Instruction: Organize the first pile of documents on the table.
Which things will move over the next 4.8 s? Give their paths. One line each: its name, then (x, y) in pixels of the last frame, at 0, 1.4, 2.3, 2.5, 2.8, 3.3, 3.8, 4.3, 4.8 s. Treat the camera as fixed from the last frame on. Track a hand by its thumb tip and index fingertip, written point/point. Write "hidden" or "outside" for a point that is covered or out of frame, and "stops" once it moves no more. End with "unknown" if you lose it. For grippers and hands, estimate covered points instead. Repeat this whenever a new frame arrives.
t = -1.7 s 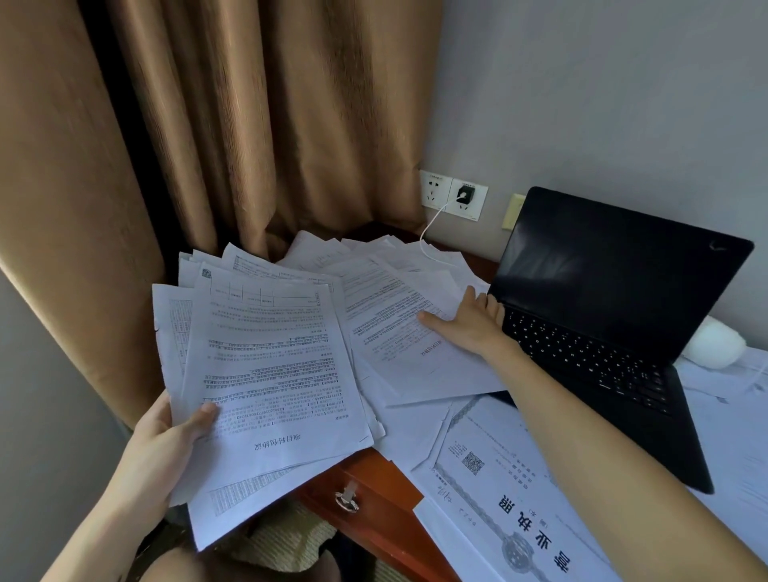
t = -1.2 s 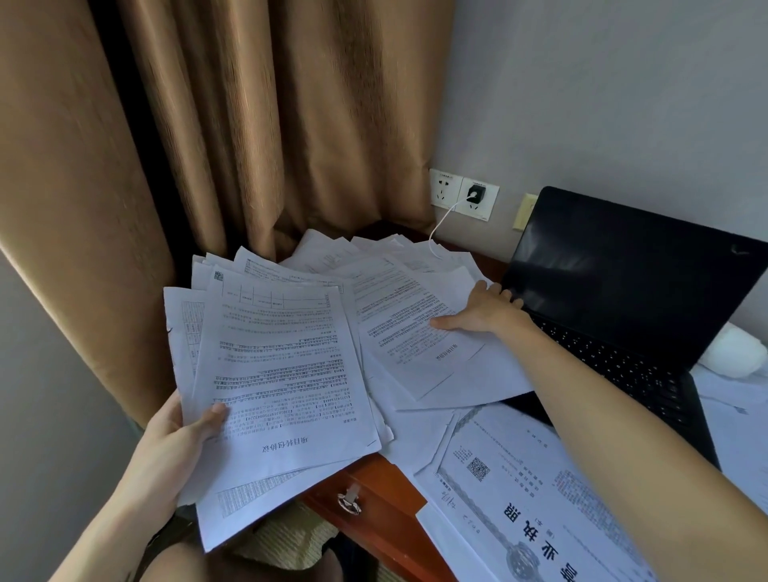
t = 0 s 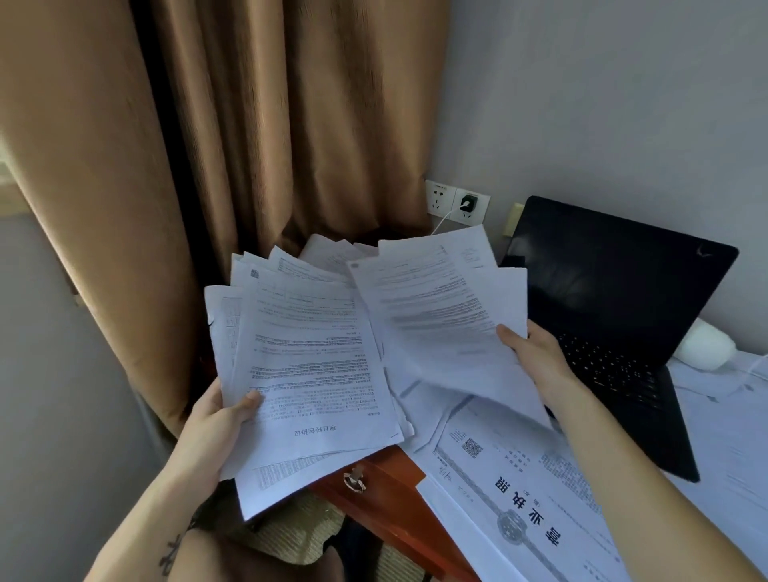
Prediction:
thick stack of documents: (300, 378) (289, 392) (278, 390) (278, 390) (278, 393) (280, 394) (282, 395) (285, 389) (296, 394)
few printed sheets: (444, 318) (278, 359) (268, 356) (269, 356) (269, 358) (270, 360) (272, 360) (275, 358) (280, 358)
few blank white sheets: hidden (417, 305) (406, 302) (406, 301) (406, 302) (413, 291) (431, 312) (469, 303) (406, 348)
left hand: (260, 394)/(261, 372) (250, 388)/(243, 362) (238, 392)/(234, 366) (238, 392)/(233, 364) (237, 392)/(234, 367) (237, 394)/(235, 366) (238, 396)/(237, 368) (245, 396)/(243, 366) (269, 397)/(271, 368)
right hand: (500, 325)/(496, 317) (412, 334)/(459, 318) (438, 355)/(427, 322) (439, 361)/(416, 326) (435, 356)/(417, 334) (446, 322)/(433, 314) (462, 327)/(496, 320) (519, 328)/(519, 312) (467, 346)/(463, 322)

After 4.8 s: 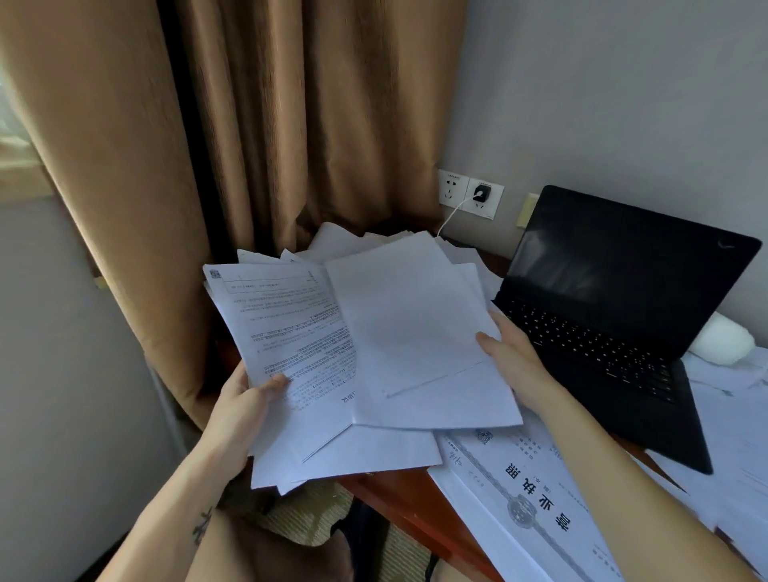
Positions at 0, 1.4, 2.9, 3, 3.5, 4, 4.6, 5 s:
thick stack of documents: (310, 378) (302, 383) (316, 386) (308, 387) (315, 363) (393, 189) (392, 229) (408, 241)
few blank white sheets: (418, 336) (279, 347) (300, 350) (291, 351) hidden hidden hidden hidden
few printed sheets: hidden (423, 299) (439, 268) (396, 307) (323, 345) (397, 197) (398, 249) (411, 261)
left hand: (284, 380)/(285, 352) (256, 374)/(251, 350) (275, 374)/(271, 350) (263, 359)/(268, 344) (272, 370)/(270, 345) (331, 217)/(332, 190) (353, 190)/(337, 172) (369, 172)/(329, 159)
right hand: (479, 334)/(475, 311) (458, 334)/(444, 325) (466, 300)/(457, 281) (439, 315)/(427, 299) (379, 328)/(379, 312) (450, 212)/(455, 193) (447, 232)/(453, 219) (472, 238)/(487, 223)

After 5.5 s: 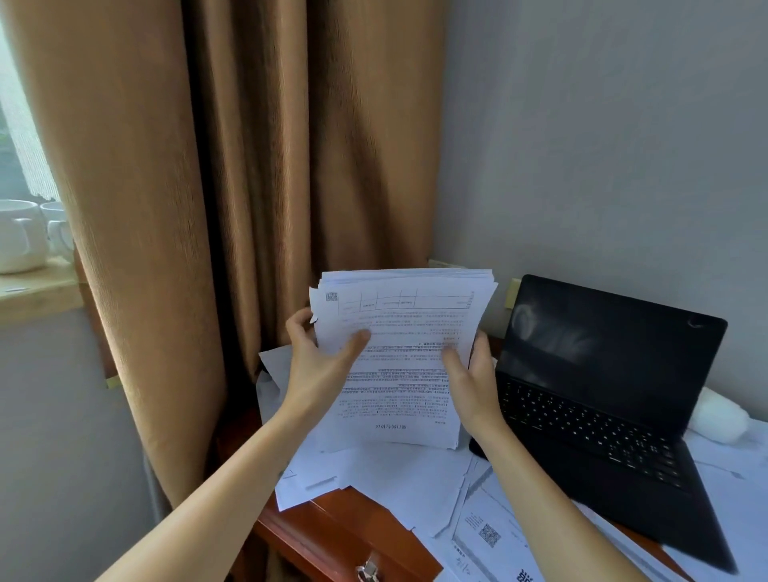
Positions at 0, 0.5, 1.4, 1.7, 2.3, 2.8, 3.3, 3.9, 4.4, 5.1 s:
thick stack of documents: (398, 358) (380, 382) (271, 426) (260, 427) (245, 436) (259, 450) (249, 480) (257, 464) (263, 475) (260, 478)
few printed sheets: (398, 360) (380, 379) (270, 421) (260, 422) (244, 431) (258, 444) hidden hidden hidden hidden
few blank white sheets: hidden hidden (396, 394) (391, 400) (369, 398) (346, 361) (301, 461) (311, 453) (329, 452) (289, 482)
white sheet with torn edge: hidden hidden (413, 483) (413, 483) (413, 483) (413, 483) (351, 528) (374, 549) stops
left hand: (368, 332)/(323, 310) (337, 415)/(335, 403) (232, 471)/(227, 453) (215, 472)/(208, 455) (200, 495)/(191, 478) (215, 505)/(205, 485) (156, 509)/(210, 506) (218, 533)/(220, 497) (214, 553)/(226, 512) (204, 535)/(213, 513)
right hand: (442, 343)/(449, 325) (430, 354)/(426, 344) (382, 457)/(370, 397) (390, 494)/(378, 411) (397, 395)/(398, 393) (378, 387)/(376, 394) (330, 471)/(323, 463) (383, 425)/(398, 388) (420, 396)/(406, 398) (389, 419)/(412, 416)

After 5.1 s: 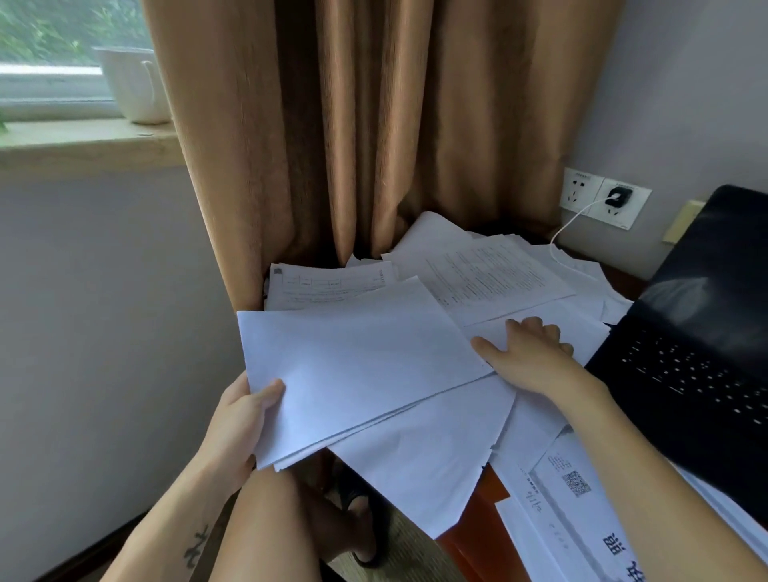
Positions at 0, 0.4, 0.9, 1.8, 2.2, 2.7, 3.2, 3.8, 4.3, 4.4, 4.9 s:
thick stack of documents: (334, 354) (338, 355) (333, 356) (343, 357) (340, 357) (347, 364) (340, 369) (346, 359) (353, 367) (349, 366) (342, 363)
few blank white sheets: (360, 366) (361, 357) (378, 380) (349, 353) (345, 351) (349, 353) hidden hidden hidden hidden hidden
printed sheet: (486, 278) (486, 278) (486, 278) (486, 278) (483, 270) (494, 267) (322, 345) (348, 355) (361, 369) (356, 367) (343, 367)
white sheet with torn edge: (432, 450) (432, 450) (432, 450) (432, 450) (432, 450) (432, 450) (432, 450) (432, 450) (484, 397) (499, 370) (510, 328)
left hand: (279, 387)/(289, 372) (285, 385)/(293, 373) (282, 361)/(299, 368) (284, 397)/(294, 366) (283, 401)/(292, 369) (293, 402)/(298, 369) (250, 347)/(297, 366) (290, 396)/(294, 369) (302, 399)/(306, 374) (296, 397)/(302, 373) (284, 396)/(289, 371)
right hand: (477, 333)/(504, 338) (452, 332)/(455, 333) (452, 304)/(439, 283) (429, 302)/(437, 275) (469, 317)/(460, 317) (550, 287)/(538, 295) (420, 381)/(395, 378) (513, 361)/(535, 358) (523, 354)/(563, 318) (545, 342)/(582, 303) (569, 325)/(603, 300)

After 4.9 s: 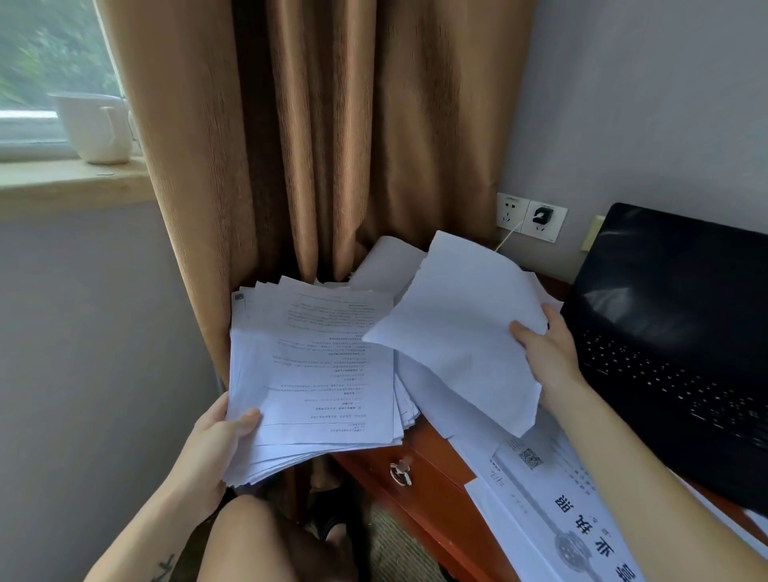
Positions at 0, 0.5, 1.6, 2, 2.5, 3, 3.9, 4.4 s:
thick stack of documents: (314, 378) (317, 385) (307, 386) (300, 385) (297, 381) (308, 339) (377, 337) (376, 365)
white sheet with torn edge: (462, 330) (350, 373) (303, 368) (296, 369) (292, 364) (300, 320) hidden hidden
curled white sheet: (386, 266) (386, 266) (386, 266) (365, 262) (378, 245) (431, 240) (375, 310) (374, 349)
left hand: (260, 415)/(263, 391) (264, 415)/(267, 392) (241, 423)/(251, 393) (234, 422)/(245, 396) (231, 420)/(240, 393) (250, 377)/(254, 352) (331, 367)/(336, 344) (336, 367)/(336, 361)
right hand: (511, 324)/(537, 301) (403, 334)/(425, 292) (361, 285)/(392, 283) (351, 298)/(364, 282) (374, 266)/(377, 251) (447, 230)/(437, 199) (388, 334)/(379, 295) (430, 349)/(452, 308)

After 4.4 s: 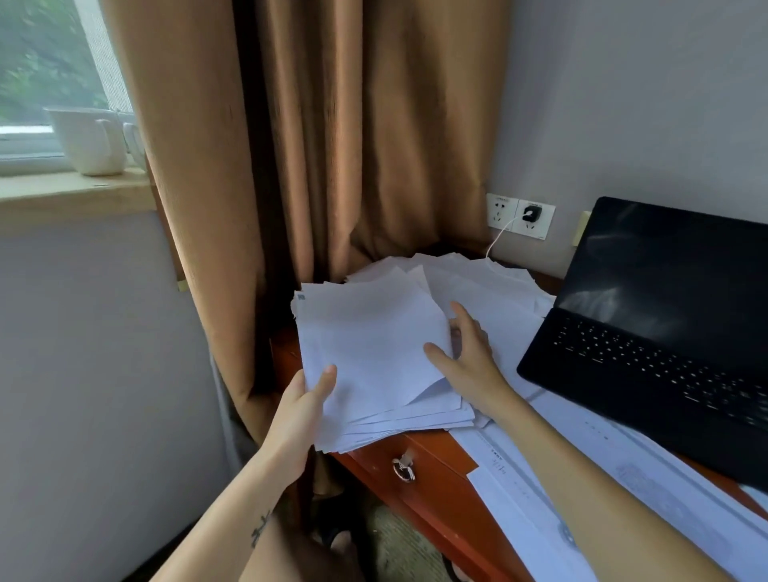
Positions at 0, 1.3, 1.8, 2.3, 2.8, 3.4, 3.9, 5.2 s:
thick stack of documents: (374, 362) (294, 335) (283, 333) (272, 324) (284, 331) (287, 336) (292, 339) (346, 388)
curled white sheet: (372, 342) (286, 310) (275, 308) (264, 298) (274, 306) (280, 311) (286, 315) hidden
few blank white sheets: (498, 330) (442, 323) (426, 307) (437, 325) (441, 321) (441, 324) (439, 323) (337, 344)
left hand: (335, 365)/(335, 360) (244, 370)/(241, 343) (236, 378)/(231, 350) (227, 367)/(219, 338) (236, 377)/(230, 349) (238, 381)/(235, 354) (244, 388)/(239, 361) (245, 358)/(297, 383)
right hand: (427, 345)/(447, 304) (430, 370)/(430, 361) (466, 325)/(466, 320) (431, 365)/(425, 362) (445, 356)/(439, 358) (431, 372)/(437, 335) (438, 370)/(434, 341) (398, 377)/(386, 373)

